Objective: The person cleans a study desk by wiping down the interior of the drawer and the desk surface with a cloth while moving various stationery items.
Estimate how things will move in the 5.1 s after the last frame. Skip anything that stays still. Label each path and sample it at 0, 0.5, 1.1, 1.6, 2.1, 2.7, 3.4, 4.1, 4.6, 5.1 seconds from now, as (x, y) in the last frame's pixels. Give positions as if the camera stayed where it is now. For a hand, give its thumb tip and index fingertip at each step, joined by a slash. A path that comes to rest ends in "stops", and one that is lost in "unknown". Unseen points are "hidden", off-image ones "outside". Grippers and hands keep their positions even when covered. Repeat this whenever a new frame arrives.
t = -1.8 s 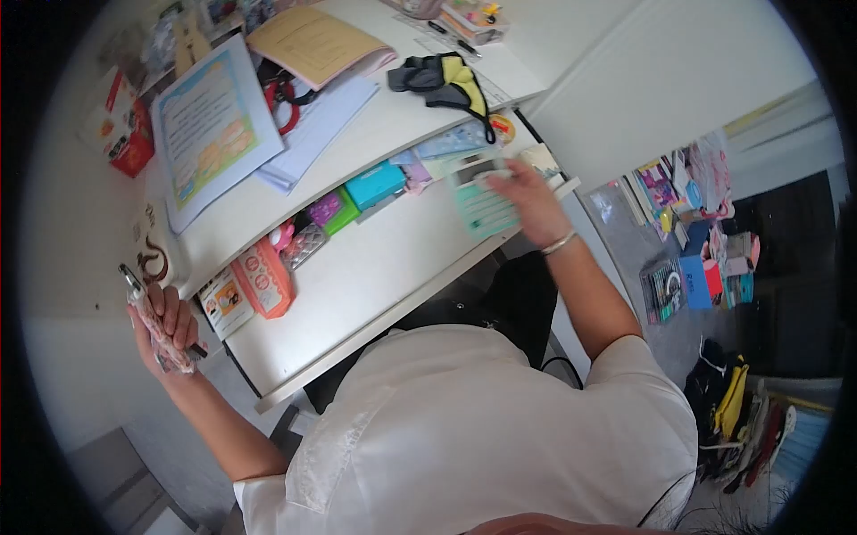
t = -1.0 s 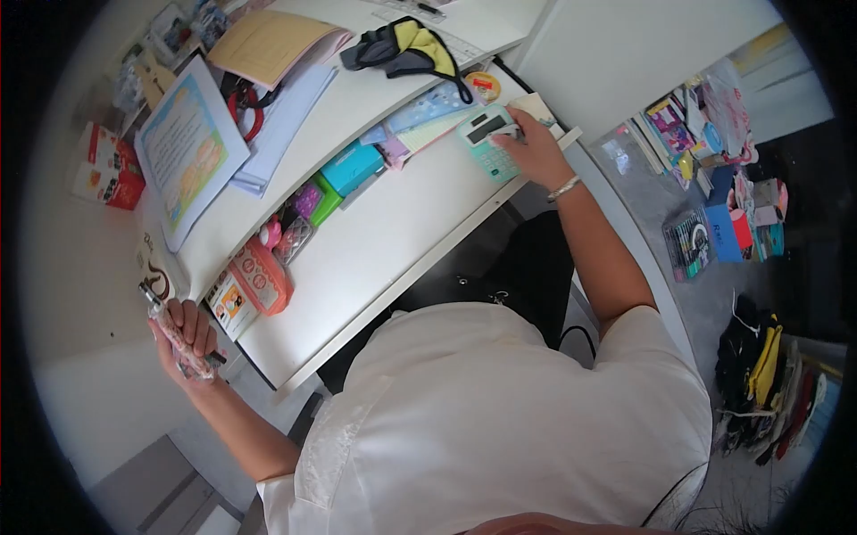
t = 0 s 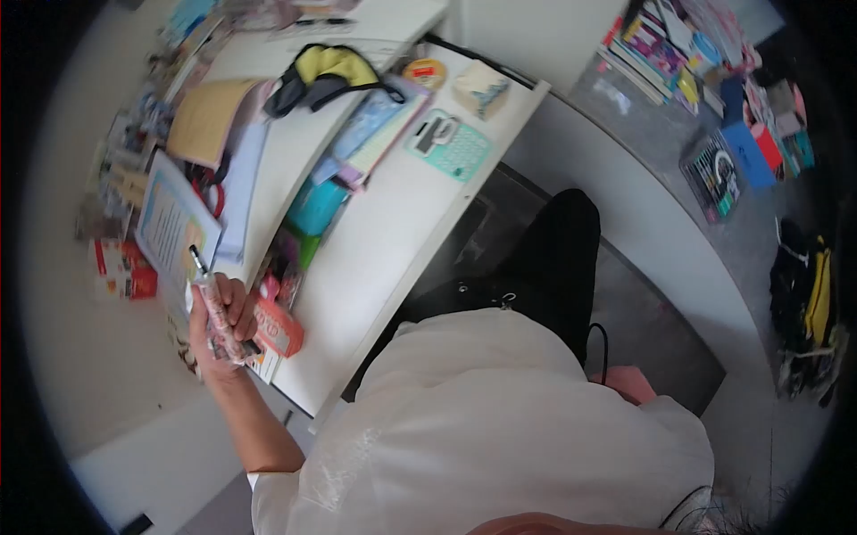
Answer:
yellow and grey cleaning cloth: (325, 78) (325, 78) (325, 78) (325, 78) (325, 78) (325, 78) (325, 78) (300, 76) (337, 289) (346, 302)
bunch of pens and wrappers: (218, 310) (323, 96) (367, 69) (270, 86) (172, 223) (245, 323) (285, 446) (298, 464) (298, 436) (301, 426)
left hand: (190, 283)/(222, 301) (314, 56)/(325, 98) (359, 34)/(366, 80) (260, 55)/(275, 99) (152, 200)/(184, 221) (213, 299)/(253, 312) (262, 442)/(280, 439) (278, 459)/(285, 449) (290, 425)/(294, 417) (302, 415)/(297, 410)
right hand: (600, 357)/(602, 360) (585, 382)/(585, 386) (593, 412)/(593, 417) (615, 385)/(617, 390) (650, 321)/(653, 323) (646, 297)/(649, 296) (579, 209)/(575, 200) (314, 71)/(294, 55) (356, 300)/(342, 285) (286, 332)/(289, 315)

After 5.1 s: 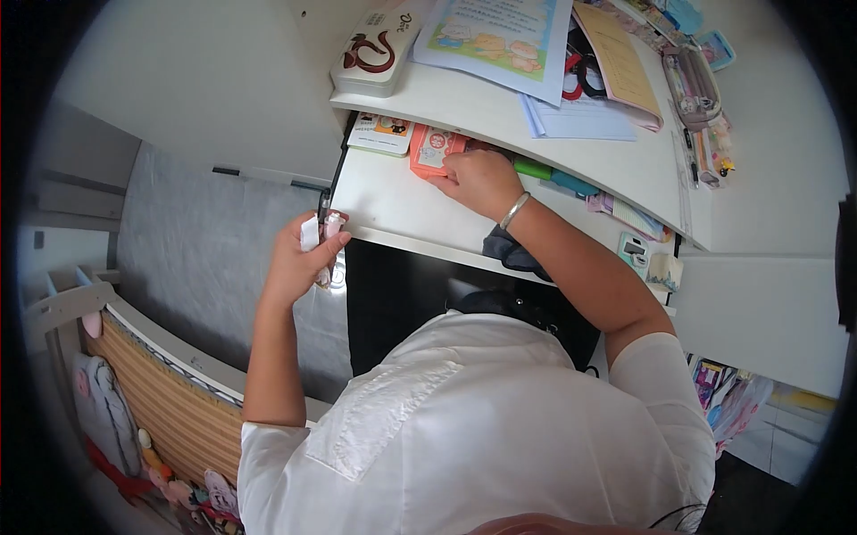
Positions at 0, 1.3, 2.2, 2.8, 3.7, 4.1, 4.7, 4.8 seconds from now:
yellow and grey cleaning cloth: (509, 250) (476, 237) (498, 219) (481, 206) (515, 212) (504, 205) (496, 214) (539, 241)
bunch of pens and wrappers: (324, 238) (300, 249) stops
left hand: (347, 236)/(343, 224) (311, 237)/(322, 230) (316, 235)/(321, 231) (316, 235)/(317, 232) stops
right hand: (437, 182)/(459, 182) (498, 257)/(470, 237) (521, 238)/(491, 222) (501, 223)/(478, 209) (533, 231)/(515, 217) (525, 222)/(501, 204) (516, 232)/(492, 214) (561, 260)/(536, 237)

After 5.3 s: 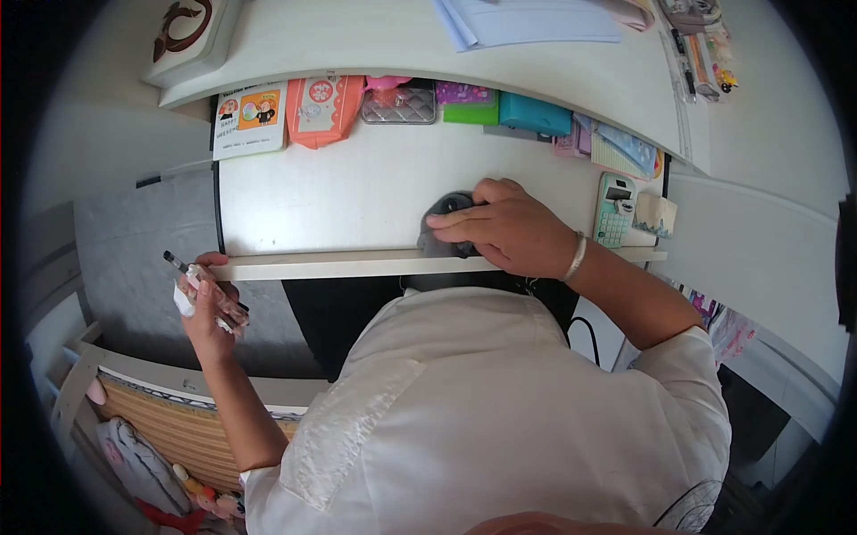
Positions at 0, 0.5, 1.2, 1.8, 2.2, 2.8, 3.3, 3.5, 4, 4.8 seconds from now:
yellow and grey cleaning cloth: (450, 225) (330, 227) (254, 239) (236, 200) (299, 203) (223, 211) (211, 211) (213, 209) (221, 248) (149, 333)
bunch of pens and wrappers: (208, 294) (207, 294) (204, 294) (194, 315) (204, 299) (191, 319) (197, 314) (203, 307) (200, 312) (177, 379)
left hand: (204, 277)/(213, 262) (205, 275)/(216, 260) (189, 278)/(213, 257) (181, 300)/(197, 283) (193, 287)/(207, 262) (174, 304)/(192, 288) (181, 297)/(202, 281) (190, 294)/(212, 278) (188, 296)/(208, 281) (183, 375)/(180, 364)
right hand: (480, 241)/(446, 239) (352, 243)/(325, 243) (279, 247)/(266, 253) (273, 190)/(219, 196) (328, 225)/(292, 221) (229, 206)/(197, 189) (219, 214)/(201, 194) (231, 221)/(205, 191) (208, 229)/(204, 221) (124, 304)/(131, 319)

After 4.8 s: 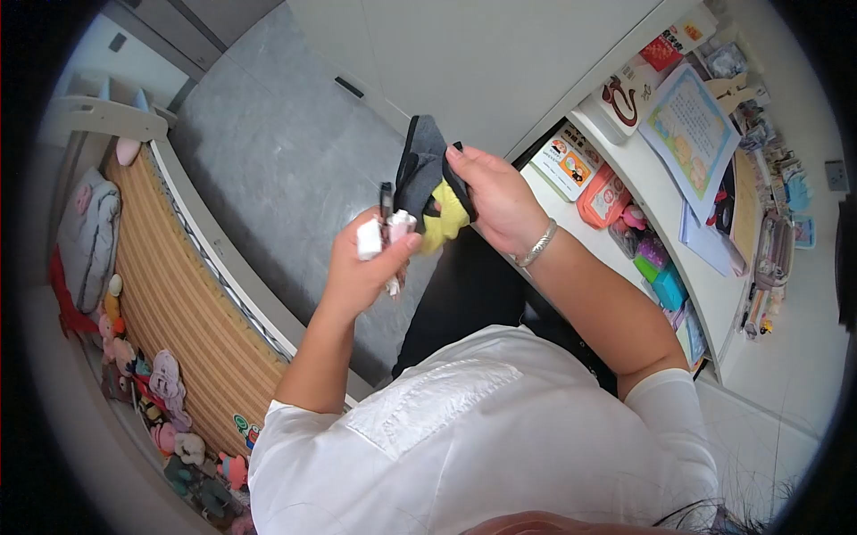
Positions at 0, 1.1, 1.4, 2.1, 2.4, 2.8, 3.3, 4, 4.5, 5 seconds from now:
yellow and grey cleaning cloth: (431, 187) (416, 195) (402, 220) (424, 223) (362, 246) (437, 317) (470, 264) (616, 306) (589, 254) (526, 189)
bunch of pens and wrappers: (388, 237) (308, 256) (356, 250) (355, 254) (305, 279) (337, 296) (348, 287) (512, 278) (477, 235) (482, 230)
left hand: (412, 241)/(405, 232) (313, 229)/(325, 232) (357, 221)/(373, 230) (338, 218)/(359, 226) (278, 280)/(318, 279) (346, 321)/(377, 282) (355, 280)/(377, 268) (540, 293)/(539, 262) (500, 232)/(490, 210) (503, 230)/(494, 218)
right hand: (451, 150)/(426, 160) (439, 159)/(409, 155) (391, 241)/(384, 211) (462, 184)/(457, 168) (471, 243)/(464, 192) (458, 313)/(454, 289) (478, 251)/(451, 220) (632, 313)/(639, 288) (590, 287)/(593, 250) (529, 222)/(531, 182)

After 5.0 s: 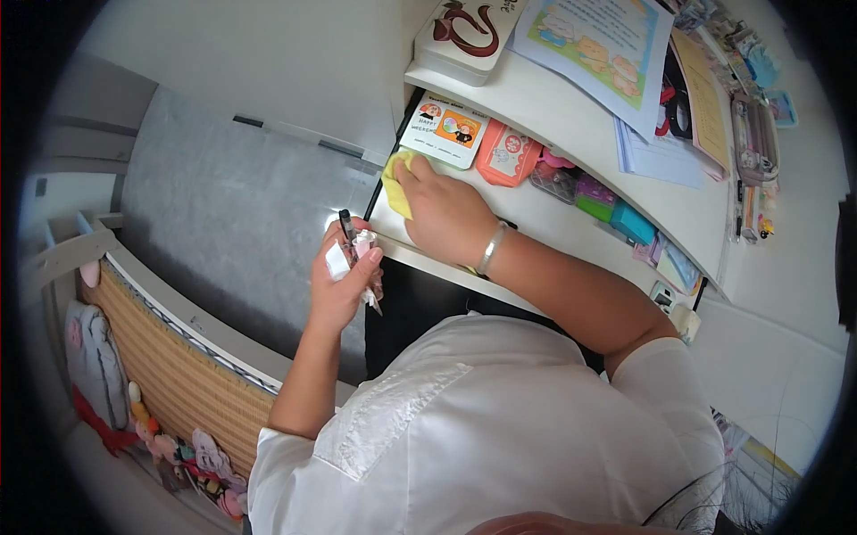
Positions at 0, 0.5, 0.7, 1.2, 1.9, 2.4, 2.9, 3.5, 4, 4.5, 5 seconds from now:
yellow and grey cleaning cloth: (400, 182) (401, 191) (397, 175) (400, 182) (410, 235) (422, 238) (415, 236) (463, 250) (407, 198) (392, 225) (397, 220)
left hand: (379, 249)/(370, 234) (379, 246)/(366, 231) (378, 246)/(365, 231) (364, 244)/(363, 226) (371, 248)/(361, 224) (368, 245)/(362, 226) (369, 245)/(363, 227) (368, 244)/(362, 225) (365, 248)/(356, 221) stops
right hand: (418, 218)/(405, 171) (418, 222)/(403, 174) (409, 203)/(408, 162) (419, 206)/(406, 165) (440, 251)/(412, 239) (447, 247)/(409, 237) (451, 243)/(406, 233) (490, 261)/(444, 244) (429, 212)/(399, 190) (408, 235)/(388, 228) (414, 225)/(381, 216)

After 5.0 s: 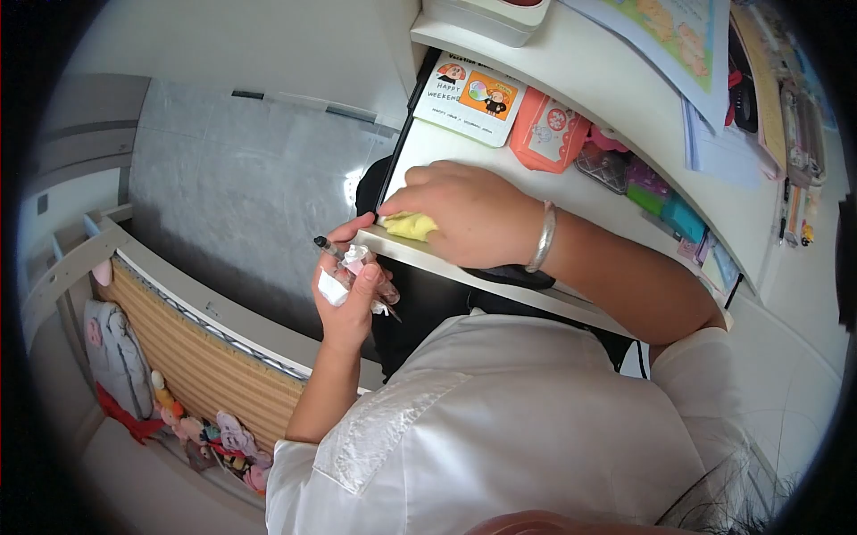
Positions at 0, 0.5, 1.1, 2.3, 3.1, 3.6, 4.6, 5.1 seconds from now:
yellow and grey cleaning cloth: (411, 226) (428, 238) (452, 219) (445, 317) (445, 317) (569, 247) (436, 226) (481, 182)
bunch of pens and wrappers: (352, 273) (353, 275) (351, 272) (347, 331) (347, 337) (322, 274) (353, 265) (353, 263)
left hand: (376, 261)/(362, 220) (377, 260)/(362, 219) (375, 259)/(365, 217) (310, 303)/(352, 296) (331, 328)/(355, 300) (355, 261)/(345, 247) (393, 258)/(378, 234) (391, 257)/(378, 231)
right hand: (434, 225)/(393, 215) (446, 242)/(421, 233) (460, 206)/(419, 205) (349, 361)/(351, 358) (401, 319)/(402, 311) (593, 275)/(573, 227) (464, 237)/(438, 196) (496, 214)/(490, 160)

